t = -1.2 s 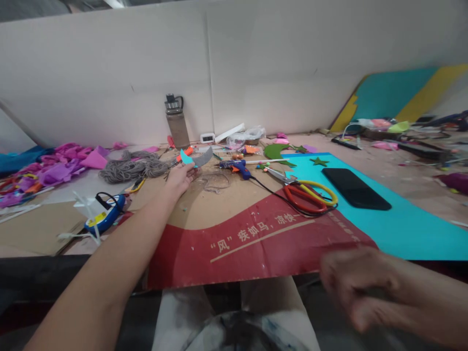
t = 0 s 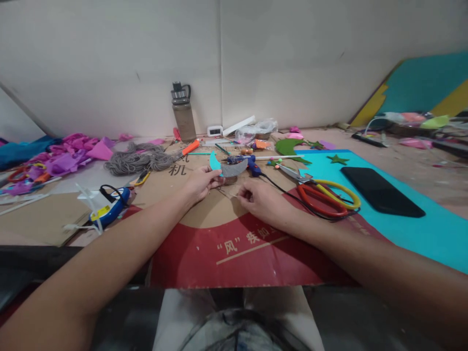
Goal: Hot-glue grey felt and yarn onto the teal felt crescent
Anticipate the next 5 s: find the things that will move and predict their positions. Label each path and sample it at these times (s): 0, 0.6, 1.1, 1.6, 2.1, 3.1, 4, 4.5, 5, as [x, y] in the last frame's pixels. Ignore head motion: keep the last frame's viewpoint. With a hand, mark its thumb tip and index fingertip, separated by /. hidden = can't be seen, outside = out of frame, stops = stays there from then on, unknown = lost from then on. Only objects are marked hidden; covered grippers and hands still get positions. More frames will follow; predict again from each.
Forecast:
teal and grey felt crescents with yarn: [226, 168] [224, 148] [228, 152] [220, 146] [220, 143] [224, 151] [240, 165] [203, 138] [198, 141]
blue hot glue gun: [252, 165] [252, 165] [252, 165] [252, 165] [252, 165] [252, 165] [248, 162] [247, 161] [244, 159]
left hand: [222, 173]/[218, 171] [224, 153]/[221, 155] [226, 156]/[223, 158] [218, 150]/[215, 150] [217, 146]/[213, 147] [219, 152]/[216, 153] [237, 172]/[235, 164] [203, 147]/[196, 147] [196, 150]/[193, 148]
right hand: [244, 198]/[242, 200] [239, 207]/[238, 210] outside [223, 176]/[214, 179] [241, 155]/[239, 160] [253, 141]/[248, 135] [235, 159]/[242, 166] [252, 150]/[256, 162] [247, 164]/[248, 165]

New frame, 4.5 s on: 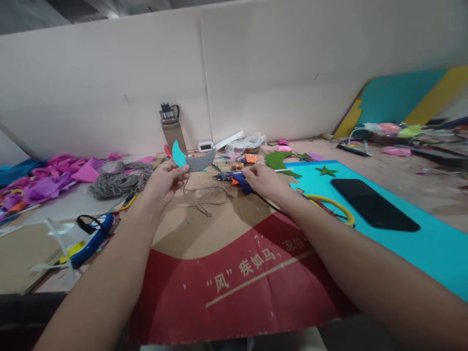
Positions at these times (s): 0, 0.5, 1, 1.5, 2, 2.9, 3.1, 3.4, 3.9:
teal and grey felt crescents with yarn: [191, 160] [187, 162] [188, 163] [194, 168] [195, 169] stops
blue hot glue gun: [238, 179] [237, 176] [249, 156] [239, 153] [229, 166] stops
left hand: [192, 168]/[185, 169] [185, 171]/[182, 169] [186, 172]/[182, 172] [190, 176]/[189, 175] [192, 176]/[191, 176] stops
right hand: [243, 169]/[248, 180] [239, 181]/[240, 182] [245, 166]/[248, 166] [234, 169]/[238, 161] [227, 179]/[223, 164] stops

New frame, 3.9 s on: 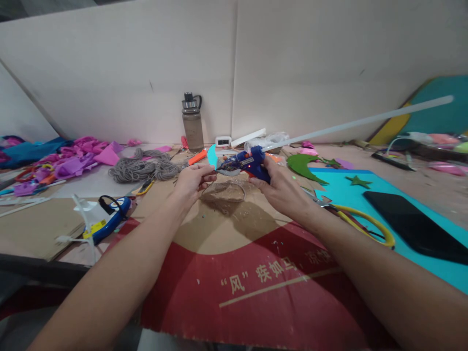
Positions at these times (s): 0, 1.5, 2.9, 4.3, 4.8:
blue hot glue gun: [252, 163] [254, 160] [255, 158] [258, 155] [260, 155]
right hand: [253, 176]/[247, 158] [255, 175]/[250, 156] [255, 170]/[250, 157] [259, 169]/[255, 162] [260, 167]/[255, 160]

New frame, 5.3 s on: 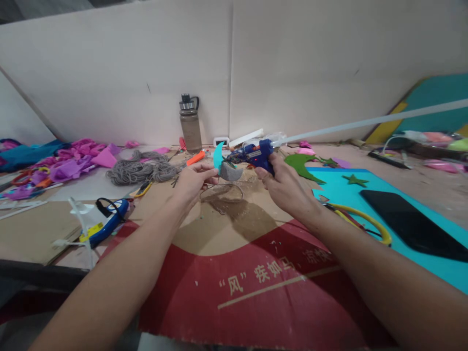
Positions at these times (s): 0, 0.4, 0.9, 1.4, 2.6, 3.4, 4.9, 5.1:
teal and grey felt crescents with yarn: [224, 165] [224, 166] [223, 164] [220, 155] [222, 161] [237, 165] [240, 172] [241, 172]
blue hot glue gun: [258, 155] [259, 154] [272, 153] [254, 177] hidden hidden hidden hidden
left hand: [221, 170]/[214, 171] [221, 170]/[214, 171] [218, 168]/[212, 169] [213, 162]/[209, 163] [219, 167]/[217, 169] [230, 170]/[227, 170] [237, 177]/[236, 173] [236, 175]/[236, 174]
right hand: [258, 167]/[255, 164] [258, 167]/[256, 161] [268, 160]/[266, 161] [258, 171]/[261, 172] [235, 165]/[230, 171] [241, 159]/[241, 160] [239, 165]/[245, 169] [238, 166]/[245, 169]

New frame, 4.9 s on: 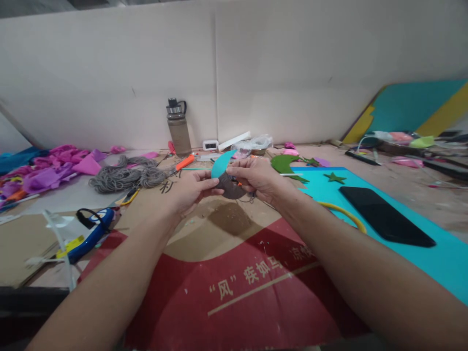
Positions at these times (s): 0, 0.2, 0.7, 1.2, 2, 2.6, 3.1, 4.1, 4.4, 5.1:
teal and grey felt crescents with yarn: [227, 176] [227, 177] [226, 179] [225, 179] [230, 172] [229, 173] [220, 176] [187, 162] [158, 150] [195, 183]
left hand: [224, 181]/[223, 178] [223, 179]/[223, 178] [224, 178]/[223, 178] [223, 178]/[221, 181] [225, 178]/[224, 176] [223, 172]/[223, 174] [220, 173]/[219, 175] [191, 161]/[191, 164] [160, 150]/[161, 153] [199, 176]/[197, 182]
right hand: [225, 169]/[232, 173] [225, 170]/[231, 173] [223, 171]/[232, 175] [220, 178]/[229, 178] [228, 167]/[244, 170] [226, 168]/[241, 171] [222, 171]/[225, 176] [230, 167]/[234, 173] [246, 161]/[242, 171] [232, 200]/[238, 209]

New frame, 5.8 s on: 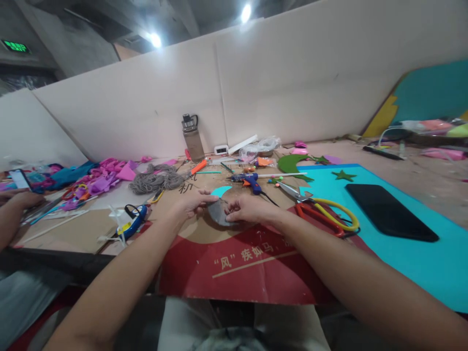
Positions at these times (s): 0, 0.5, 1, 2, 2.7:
teal and grey felt crescents with yarn: [220, 206] [224, 217] stops
grey yarn bundle: [156, 179] [156, 179] [147, 180] [161, 180] [155, 169]
left hand: [222, 200]/[215, 200] [176, 179]/[171, 178] [147, 181]/[147, 179] [166, 176]/[173, 168] [159, 150]/[163, 151]
right hand: [227, 220]/[227, 220] [233, 205]/[237, 209] [218, 197]/[219, 201] [202, 207]/[202, 209] [204, 207]/[203, 209]

